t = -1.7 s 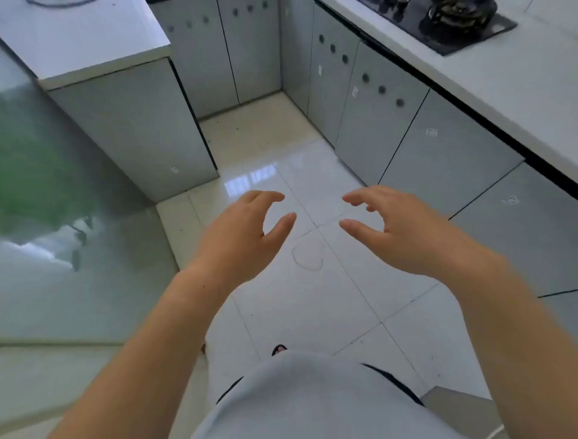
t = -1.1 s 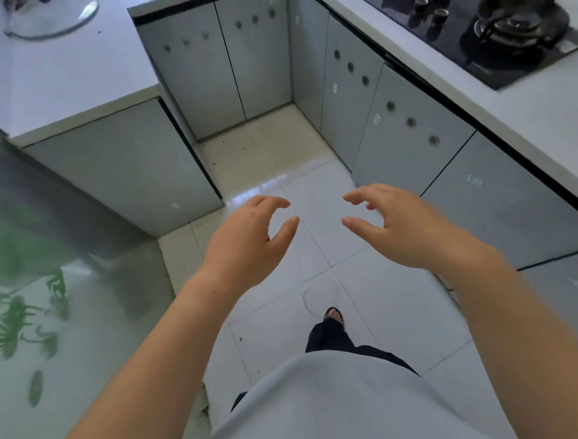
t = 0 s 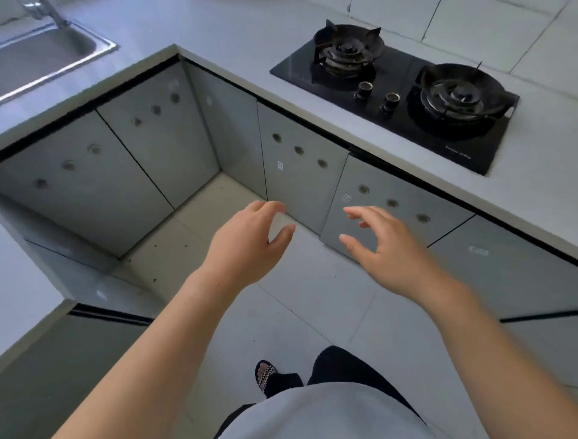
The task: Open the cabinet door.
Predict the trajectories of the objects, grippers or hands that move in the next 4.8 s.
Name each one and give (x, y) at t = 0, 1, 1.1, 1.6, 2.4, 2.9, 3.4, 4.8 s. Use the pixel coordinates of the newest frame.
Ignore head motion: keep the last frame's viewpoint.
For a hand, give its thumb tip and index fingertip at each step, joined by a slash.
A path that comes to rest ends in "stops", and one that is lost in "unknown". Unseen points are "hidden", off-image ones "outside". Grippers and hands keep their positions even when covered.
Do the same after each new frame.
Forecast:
grey cabinet door with three vents: (384, 217) (384, 217) (384, 217) (384, 217) (384, 217) (384, 220) (388, 223) (376, 242)
left hand: (292, 221)/(284, 204) (330, 116)/(332, 111) (331, 114)/(334, 109) (326, 134)/(332, 129) (326, 164)/(334, 152) (328, 160)/(336, 142) (328, 164)/(336, 146) (332, 210)/(332, 206)
right hand: (342, 233)/(342, 209) (358, 128)/(364, 119) (358, 127)/(365, 120) (343, 150)/(353, 143) (349, 179)/(356, 170) (353, 170)/(365, 160) (354, 173)/(362, 163) (344, 198)/(361, 192)

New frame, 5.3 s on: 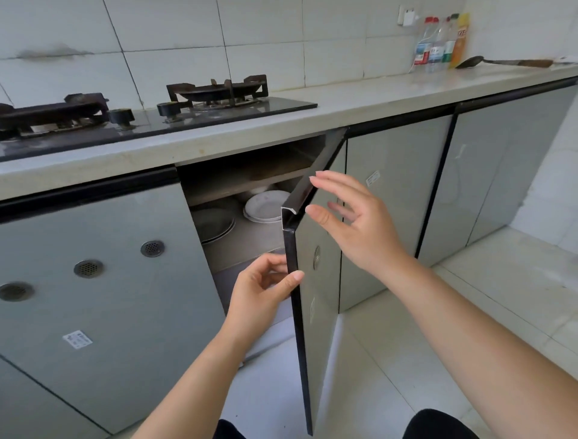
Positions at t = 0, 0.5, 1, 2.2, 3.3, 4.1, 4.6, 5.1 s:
grey cabinet door with three vents: (318, 285) (383, 290) (428, 278) (342, 223) stops
left hand: (304, 275)/(299, 268) (425, 287)/(421, 271) (509, 264)/(507, 251) (389, 242)/(385, 220) (116, 229)/(98, 196) (126, 235)/(104, 197) (100, 197)/(77, 173) (108, 196)/(99, 188)
right hand: (310, 207)/(308, 181) (448, 216)/(439, 189) (521, 205)/(524, 176) (444, 215)/(453, 190) (176, 199)/(186, 184) (176, 201)/(178, 197) (176, 217)/(178, 210) (177, 219)/(176, 212)

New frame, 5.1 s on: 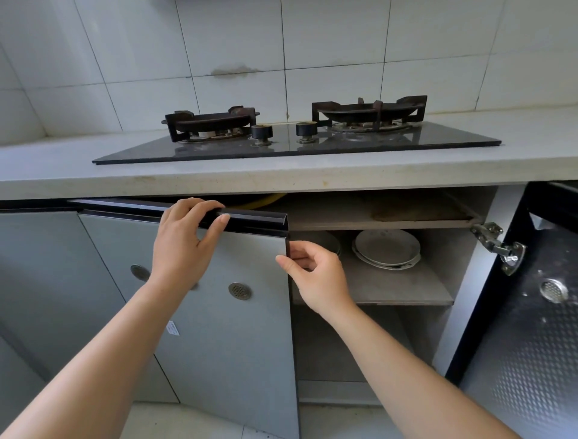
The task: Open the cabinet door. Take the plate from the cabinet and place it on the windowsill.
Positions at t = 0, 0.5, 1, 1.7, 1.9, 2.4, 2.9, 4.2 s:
grey cabinet door with three vents: (212, 312) (219, 333) (198, 374) (117, 424) (93, 436) outside (30, 424) (68, 319)
left hand: (223, 215)/(220, 203) (207, 219)/(214, 216) (170, 248)/(180, 233) outside/(22, 321) outside outside outside outside
right hand: (278, 254)/(280, 245) (270, 280)/(271, 266) (232, 338)/(228, 318) outside/(47, 419) outside outside outside (173, 352)/(176, 317)

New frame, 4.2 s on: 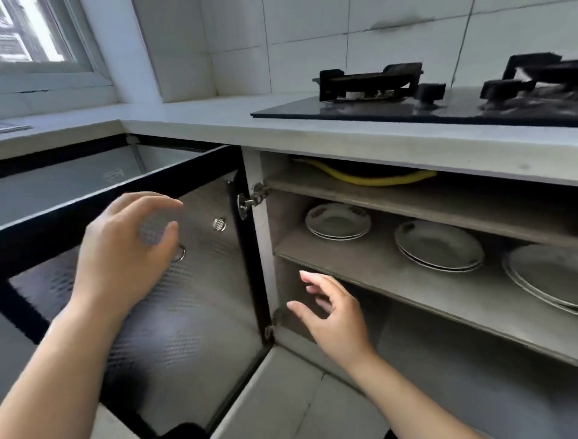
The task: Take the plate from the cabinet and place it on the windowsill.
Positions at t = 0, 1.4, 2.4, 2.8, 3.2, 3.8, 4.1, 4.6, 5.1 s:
stack of white plates with red and orange pattern: (338, 221) (337, 223) (340, 239) (340, 242) (342, 250) (342, 253) (343, 260) (343, 263) (339, 272)
left hand: (172, 223)/(180, 203) (325, 243)/(328, 229) (328, 259)/(335, 251) (319, 262)/(324, 255) (326, 270)/(330, 262) (314, 250)/(315, 236) (312, 259)/(316, 243) (316, 259)/(315, 242) (311, 267)/(310, 251)
right hand: (287, 305)/(296, 273) (347, 241)/(346, 226) (351, 263)/(344, 257) (353, 266)/(348, 260) (359, 275)/(354, 267) (364, 254)/(375, 241) (364, 263)/(371, 244) (365, 267)/(374, 247) (362, 274)/(368, 254)

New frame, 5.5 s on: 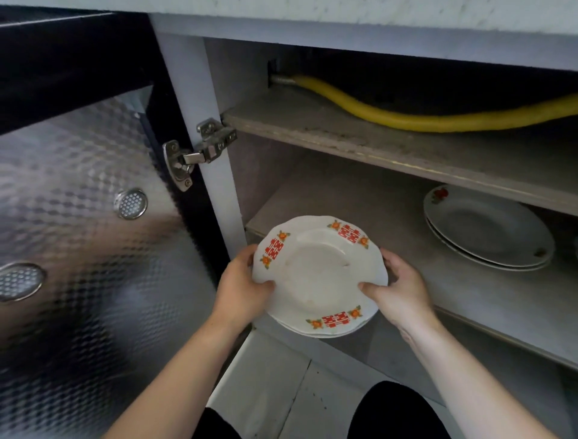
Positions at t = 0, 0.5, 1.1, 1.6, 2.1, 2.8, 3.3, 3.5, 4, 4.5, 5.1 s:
stack of white plates with red and orange pattern: (320, 275) (299, 276) hidden hidden hidden hidden hidden hidden hidden outside outside
left hand: (274, 281)/(274, 250) (250, 283)/(246, 244) unknown
right hand: (354, 281)/(368, 250) (347, 295)/(345, 252) unknown

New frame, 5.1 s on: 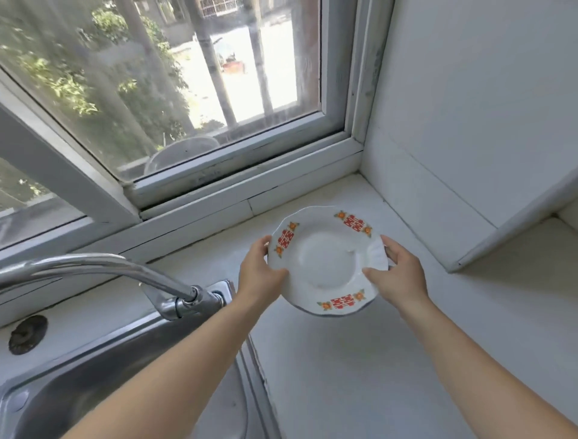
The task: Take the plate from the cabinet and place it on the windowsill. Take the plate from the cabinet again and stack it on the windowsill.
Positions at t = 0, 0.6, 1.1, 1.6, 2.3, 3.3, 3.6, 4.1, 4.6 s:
stack of white plates with red and orange pattern: (328, 260) (339, 234) (343, 228) (343, 227) (344, 225) (346, 204) stops
left hand: (284, 271)/(278, 236) (308, 246)/(300, 218) (313, 239)/(303, 213) (314, 240)/(301, 213) (334, 262)/(339, 255) (338, 237)/(343, 229) (333, 251)/(336, 233) (298, 335)/(299, 312) outside
right hand: (364, 270)/(368, 235) (371, 241)/(370, 214) (373, 232)/(372, 207) (373, 238)/(380, 215) (356, 273)/(350, 263) (359, 242)/(354, 235) (366, 242)/(363, 226) (327, 318)/(321, 282) outside

